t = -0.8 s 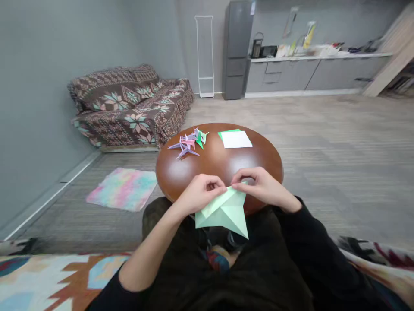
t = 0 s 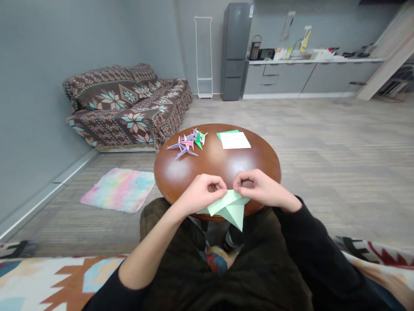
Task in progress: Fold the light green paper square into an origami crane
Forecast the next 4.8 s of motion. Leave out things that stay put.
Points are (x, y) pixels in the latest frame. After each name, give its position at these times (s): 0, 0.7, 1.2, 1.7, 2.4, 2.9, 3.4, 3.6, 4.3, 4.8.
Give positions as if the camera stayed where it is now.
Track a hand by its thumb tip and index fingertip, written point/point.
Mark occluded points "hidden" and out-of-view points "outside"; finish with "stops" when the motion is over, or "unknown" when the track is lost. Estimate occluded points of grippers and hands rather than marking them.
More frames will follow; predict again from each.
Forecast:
light green origami paper: (229, 206) (229, 209) (216, 197) (215, 197) (226, 184) (229, 187) (226, 193) (225, 191) (233, 184) (229, 183)
left hand: (226, 193)/(226, 196) (229, 195)/(229, 199) (213, 186)/(211, 190) (212, 184)/(209, 189) (218, 180)/(219, 182) (216, 184)/(223, 182) (212, 166)/(220, 172) (216, 172)/(220, 170) (223, 179)/(220, 171) (217, 168)/(219, 163)
right hand: (240, 192)/(236, 194) (239, 195)/(235, 198) (247, 176)/(244, 174) (245, 173)/(248, 178) (239, 179)/(242, 178) (245, 174)/(247, 175) (235, 179)/(235, 181) (231, 180)/(233, 183) (246, 171)/(249, 169) (236, 180)/(236, 172)

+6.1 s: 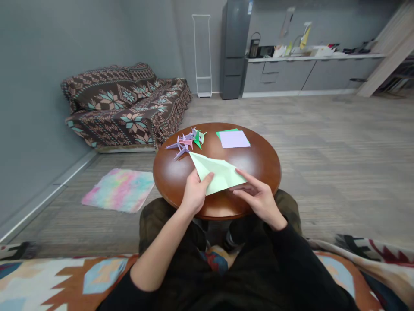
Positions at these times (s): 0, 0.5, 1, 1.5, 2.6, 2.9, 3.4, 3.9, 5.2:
light green origami paper: (217, 174) (212, 175) (213, 175) (216, 175) (219, 181) (218, 180) (208, 175) (223, 180) (209, 157)
right hand: (234, 191)/(235, 170) (244, 182)/(238, 176) (235, 194)/(227, 176) (235, 189)/(231, 182) (238, 184)/(236, 181) (239, 181)/(241, 181) (245, 180)/(248, 174) (232, 172)/(232, 171) (219, 145)/(222, 145)

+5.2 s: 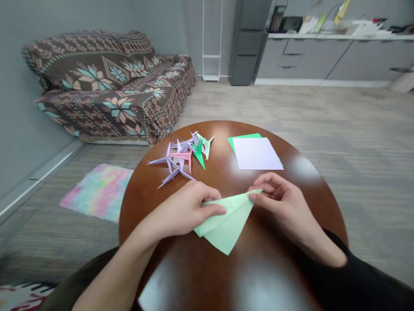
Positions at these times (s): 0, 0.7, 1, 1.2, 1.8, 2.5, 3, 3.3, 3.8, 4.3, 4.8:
light green origami paper: (226, 219) (234, 220) (234, 219) (234, 221) (234, 223) (234, 220) (234, 230) (238, 235) (237, 261) (241, 274) (235, 259)
left hand: (226, 212)/(215, 221) (230, 208)/(217, 223) (230, 208)/(218, 223) (230, 209)/(222, 223) (230, 210)/(222, 225) (236, 208)/(233, 211) (235, 210)/(234, 218) (239, 217)/(236, 226) (245, 214)/(236, 216) (230, 198)/(225, 203) (237, 214)/(232, 215)
right hand: (249, 195)/(254, 190) (252, 188)/(253, 195) (255, 189)/(254, 196) (251, 194)/(253, 199) (255, 190)/(256, 198) (245, 202)/(241, 203) (244, 204)/(240, 205) (243, 202)/(245, 209) (229, 222)/(239, 229) (223, 237)/(241, 240) (226, 226)/(225, 230)

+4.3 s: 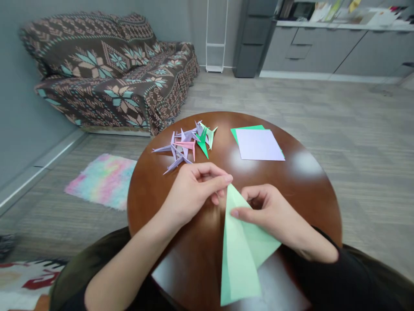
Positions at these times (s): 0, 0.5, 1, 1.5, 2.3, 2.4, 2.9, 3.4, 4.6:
light green origami paper: (244, 244) (238, 233) (241, 233) (239, 233) (247, 234) (249, 236) (246, 237) (252, 244) (247, 231)
left hand: (235, 179)/(230, 184) (241, 194)/(237, 195) (241, 191)/(233, 193) (243, 192)/(235, 187) (249, 202)/(238, 204) (250, 203)/(238, 206) (243, 189)/(234, 189) (245, 188)/(236, 191) (246, 196)/(237, 200)
right hand: (227, 214)/(243, 218) (230, 205)/(228, 210) (229, 211)/(231, 213) (231, 205)/(231, 209) (233, 208)/(235, 212) (233, 208)/(235, 212) (231, 212)/(235, 215) (236, 197)/(239, 204) (242, 205)/(251, 208)

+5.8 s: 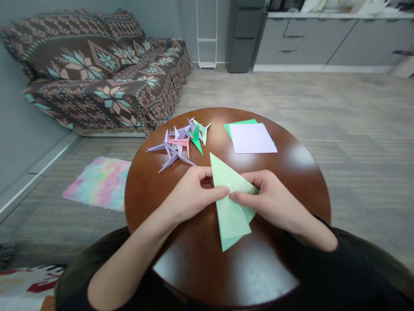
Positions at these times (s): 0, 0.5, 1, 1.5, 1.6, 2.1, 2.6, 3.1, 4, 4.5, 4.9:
light green origami paper: (232, 202) (232, 210) (255, 224) (248, 219) (240, 220) (240, 231) (251, 199) (245, 183) (239, 179) (240, 174) (241, 155)
left hand: (231, 193)/(237, 187) (228, 198)/(227, 197) (213, 188)/(213, 190) (237, 191)/(225, 198) (233, 189)/(221, 198) (223, 172)/(218, 181) (244, 199)/(235, 188) (224, 174)/(215, 178) (223, 175)/(216, 149) (222, 173)/(213, 148) (227, 181)/(223, 156)
right hand: (231, 198)/(230, 201) (232, 204)/(236, 209) (253, 219)/(259, 224) (242, 211)/(241, 213) (238, 210)/(238, 213) (235, 204)/(242, 210) (257, 179)/(257, 179) (258, 166)/(261, 163) (258, 172)/(257, 166) (261, 168)/(262, 167) (263, 161)/(269, 160)

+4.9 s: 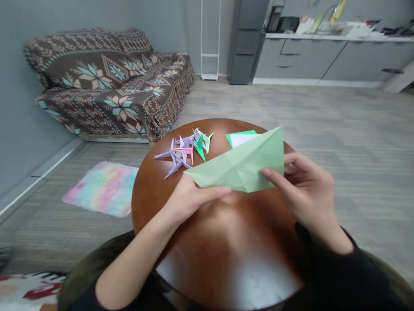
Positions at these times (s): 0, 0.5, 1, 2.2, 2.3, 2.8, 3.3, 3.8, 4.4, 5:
light green origami paper: (243, 165) (231, 173) (232, 162) (228, 183) (229, 185) (229, 181) (226, 172) (227, 171) (240, 178) (244, 173)
left hand: (230, 188)/(226, 165) (215, 166)/(221, 160) (207, 161)/(220, 151) (210, 167)/(225, 164) (211, 168)/(227, 165) (213, 169)/(225, 162) (202, 163)/(215, 154) (207, 165)/(213, 149) (190, 166)/(230, 162) (220, 173)/(217, 157)
right hand: (262, 171)/(267, 170) (261, 178)/(251, 170) (262, 168)/(261, 161) (242, 190)/(226, 182) (238, 195)/(224, 185) (235, 195)/(231, 197) (243, 192)/(243, 198) (248, 188)/(242, 193) (255, 175)/(256, 177) (257, 172)/(262, 168)

